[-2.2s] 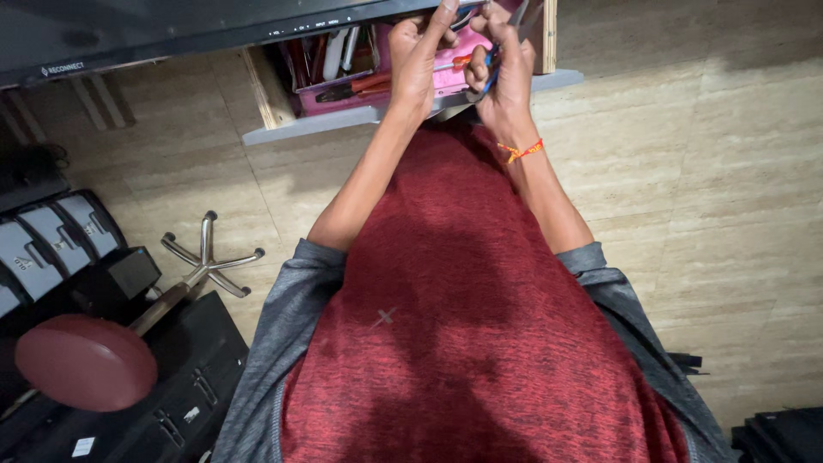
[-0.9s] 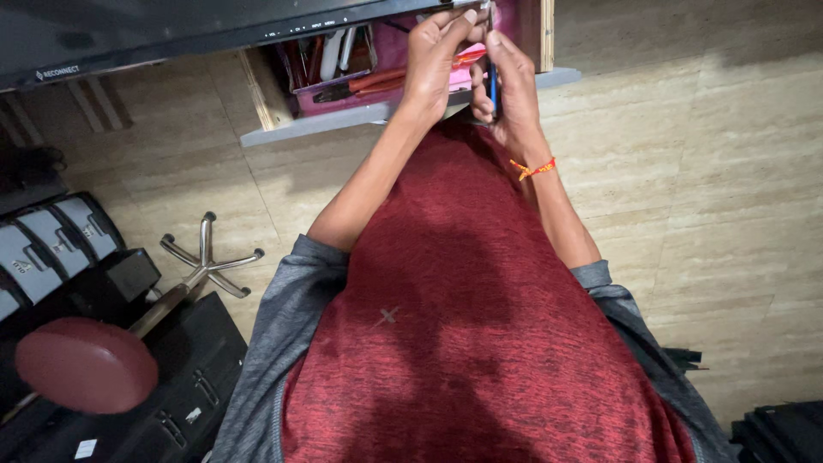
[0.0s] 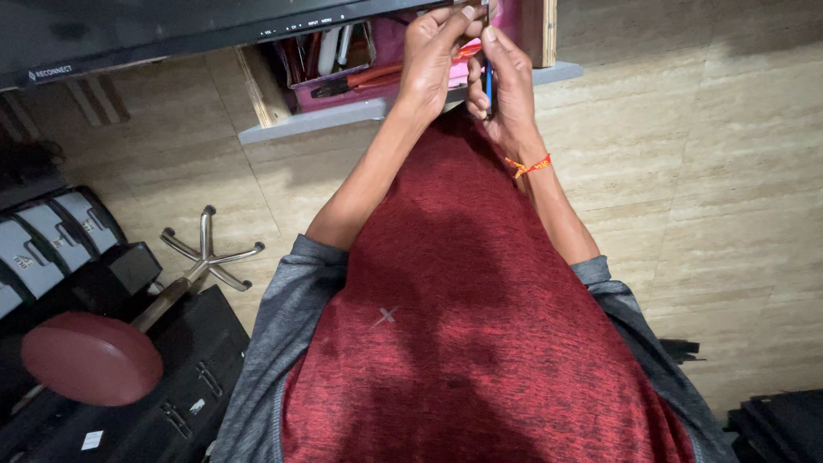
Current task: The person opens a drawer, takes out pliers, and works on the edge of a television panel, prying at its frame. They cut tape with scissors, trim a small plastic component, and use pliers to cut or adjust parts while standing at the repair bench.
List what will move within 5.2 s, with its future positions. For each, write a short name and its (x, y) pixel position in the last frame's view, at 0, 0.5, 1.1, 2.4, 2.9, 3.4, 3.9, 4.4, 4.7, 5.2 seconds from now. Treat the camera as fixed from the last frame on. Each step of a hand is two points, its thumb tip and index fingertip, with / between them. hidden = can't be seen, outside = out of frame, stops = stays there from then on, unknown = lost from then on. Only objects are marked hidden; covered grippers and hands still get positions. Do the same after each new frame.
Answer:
blue-handled snip scissors: (489, 69) (490, 68) (492, 68) (505, 50) (542, 20) hidden hidden hidden hidden hidden
thin strip of trimmed tape: hidden hidden hidden hidden hidden (482, 15) (462, 18) (471, 29) (470, 43) hidden
left hand: (466, 9)/(482, 16) (468, 10)/(482, 9) (468, 9)/(482, 16) (477, 6)/(485, 8) (477, 10)/(485, 5) (448, 30)/(455, 25) (431, 29)/(437, 22) (425, 21)/(418, 23) (406, 27)/(397, 27) outside
right hand: (494, 31)/(473, 33) (495, 31)/(473, 30) (502, 31)/(478, 49) (493, 40)/(497, 24) (524, 27)/(530, 7) (505, 14)/(514, 29) (472, 18)/(483, 29) (483, 32)/(480, 37) (481, 48)/(478, 50) (477, 32)/(483, 36)

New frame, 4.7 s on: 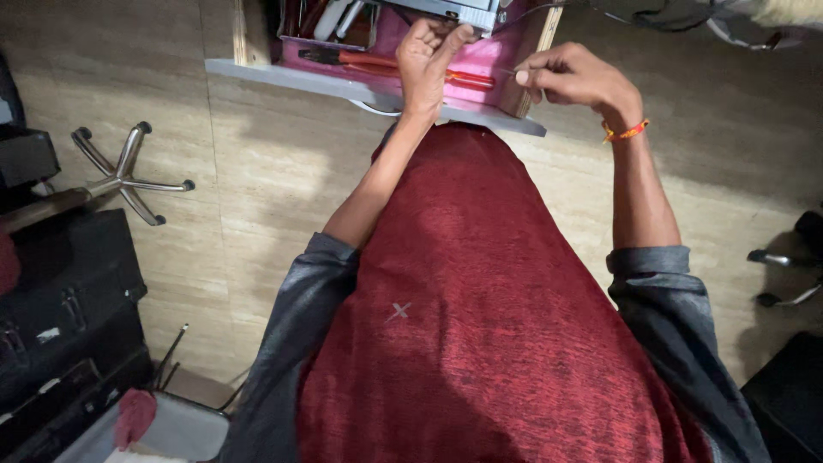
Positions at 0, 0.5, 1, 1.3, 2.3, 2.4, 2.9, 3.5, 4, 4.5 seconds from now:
blue-handled snip scissors: hidden hidden (534, 8) (526, 15) (511, 65) (500, 67) (480, 49) (447, 19) (393, 17) outside
left hand: (466, 30)/(457, 27) (488, 5)/outside outside outside (34, 309)/(34, 299) (75, 315)/(78, 302) (264, 59)/(275, 55) outside outside outside
right hand: (523, 80)/(515, 80) (522, 65)/(522, 71) outside/(509, 6) (499, 2)/(490, 10) (486, 48)/(496, 68) (476, 54)/(484, 71) (480, 66)/(470, 70) outside outside outside

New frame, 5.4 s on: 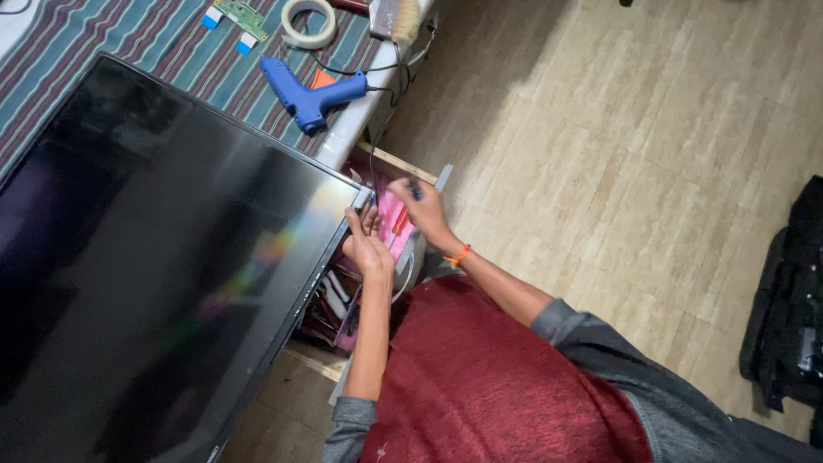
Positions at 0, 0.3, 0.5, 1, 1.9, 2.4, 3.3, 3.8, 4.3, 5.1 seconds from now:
blue-handled snip scissors: (414, 189) (569, 166) outside (484, 180) (503, 164) (401, 224) (410, 217) (405, 225) (407, 217) (415, 223)
grey-fronted wooden drawer with pink lining: (366, 264) (366, 264) (366, 264) (377, 262) (368, 215) hidden hidden hidden hidden hidden
left hand: (348, 211)/(360, 206) (355, 218)/(368, 213) (394, 222)/(402, 221) (428, 243)/(420, 231) (389, 240)/(387, 225) (409, 281)/(405, 270) (433, 314)/(436, 291) (457, 405)/(493, 337) (443, 322)/(438, 270) (422, 273)/(420, 258)
right hand: (395, 185)/(394, 188) (582, 170)/(572, 157) outside (466, 165)/(449, 168) (486, 153)/(483, 171) (385, 232)/(387, 235) (395, 220)/(393, 220) (390, 230)/(388, 231) (398, 215)/(391, 217) (411, 209)/(405, 201)

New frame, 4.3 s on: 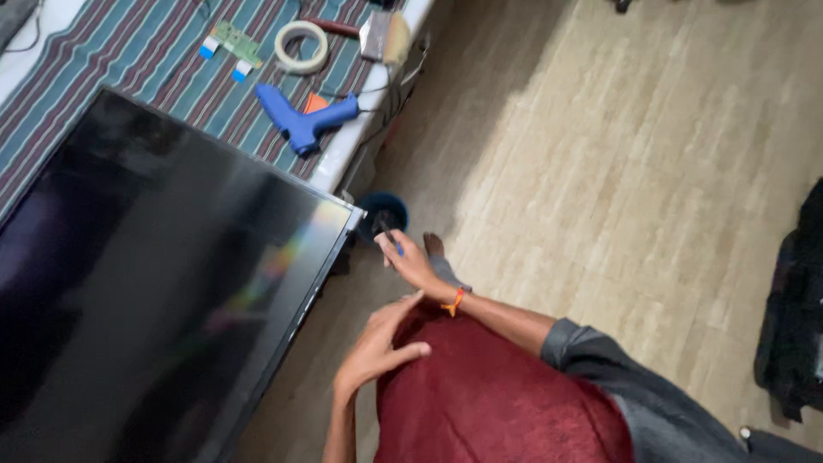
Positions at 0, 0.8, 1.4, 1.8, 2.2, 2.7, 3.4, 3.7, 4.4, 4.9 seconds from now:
blue-handled snip scissors: (393, 242) (401, 248) (408, 232) (410, 212) (380, 230) (364, 222) (360, 217) (361, 217) (406, 246) (404, 234)
left hand: (427, 353)/(421, 299) (406, 302)/(405, 286) (369, 224)/(363, 206) (354, 152)/(352, 144) (369, 181)/(371, 175) (362, 175)/(361, 178) (364, 176)/(356, 180) (362, 174)/(352, 179) (367, 194)/(364, 193) (371, 201)/(367, 202)
right hand: (384, 240)/(378, 243) (397, 234)/(392, 226) (407, 209)/(400, 215) (412, 195)/(402, 191) (387, 215)/(375, 214) (374, 205)/(361, 219) (366, 204)/(355, 215) (368, 204)/(354, 208) (412, 231)/(399, 232) (410, 224)/(397, 225)

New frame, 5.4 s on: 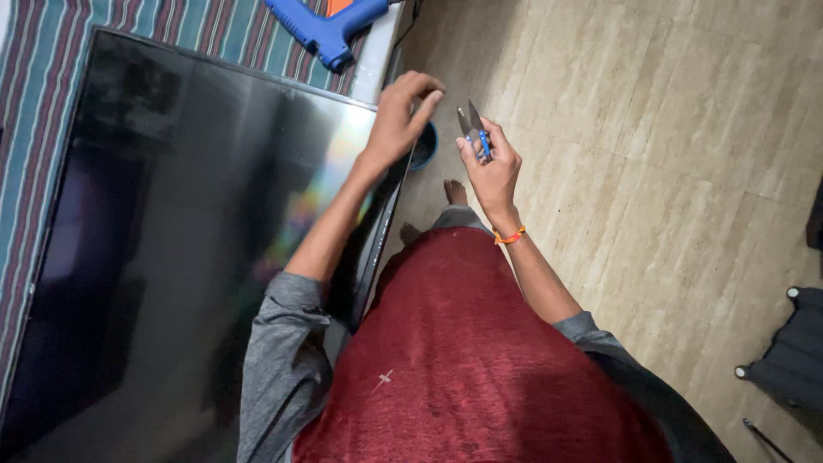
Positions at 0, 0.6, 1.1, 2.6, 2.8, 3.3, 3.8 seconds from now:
blue-handled snip scissors: (478, 139) (464, 143) (454, 134) (445, 124) (456, 132) (458, 166) (434, 116)
left hand: (440, 99)/(440, 92) (434, 109)/(431, 95) (431, 107)/(428, 112) unknown
right hand: (461, 142)/(477, 121) (449, 147)/(458, 127) (448, 152)/(450, 134) (423, 130)/(423, 124) (432, 130)/(429, 124) (435, 155)/(432, 158) (415, 117)/(420, 126)

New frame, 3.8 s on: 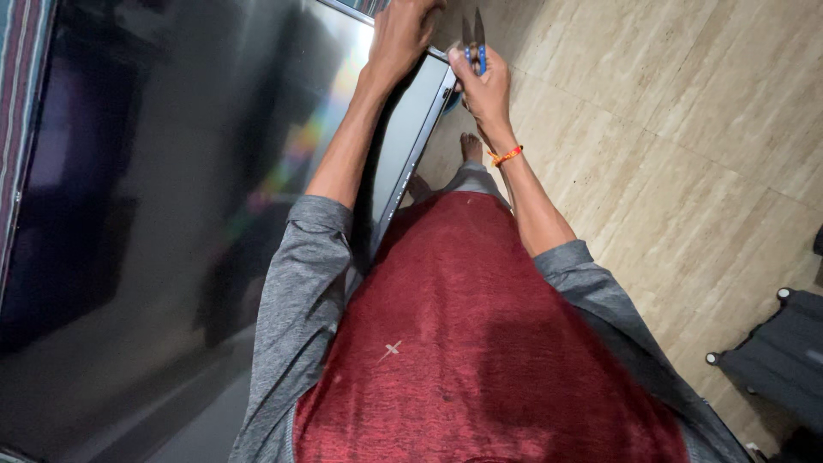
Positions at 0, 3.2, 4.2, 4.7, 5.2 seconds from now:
blue-handled snip scissors: (475, 54) outside outside (567, 10) (587, 22)
roll of white translucent tape: hidden outside (545, 43) (547, 57) (550, 57)
left hand: (433, 13)/(436, 2) outside outside (514, 7)/(500, 8) (523, 2)/(508, 2)
right hand: (453, 53)/(456, 64) outside (540, 30)/(525, 9) outside/(543, 11) (589, 40)/(561, 37)

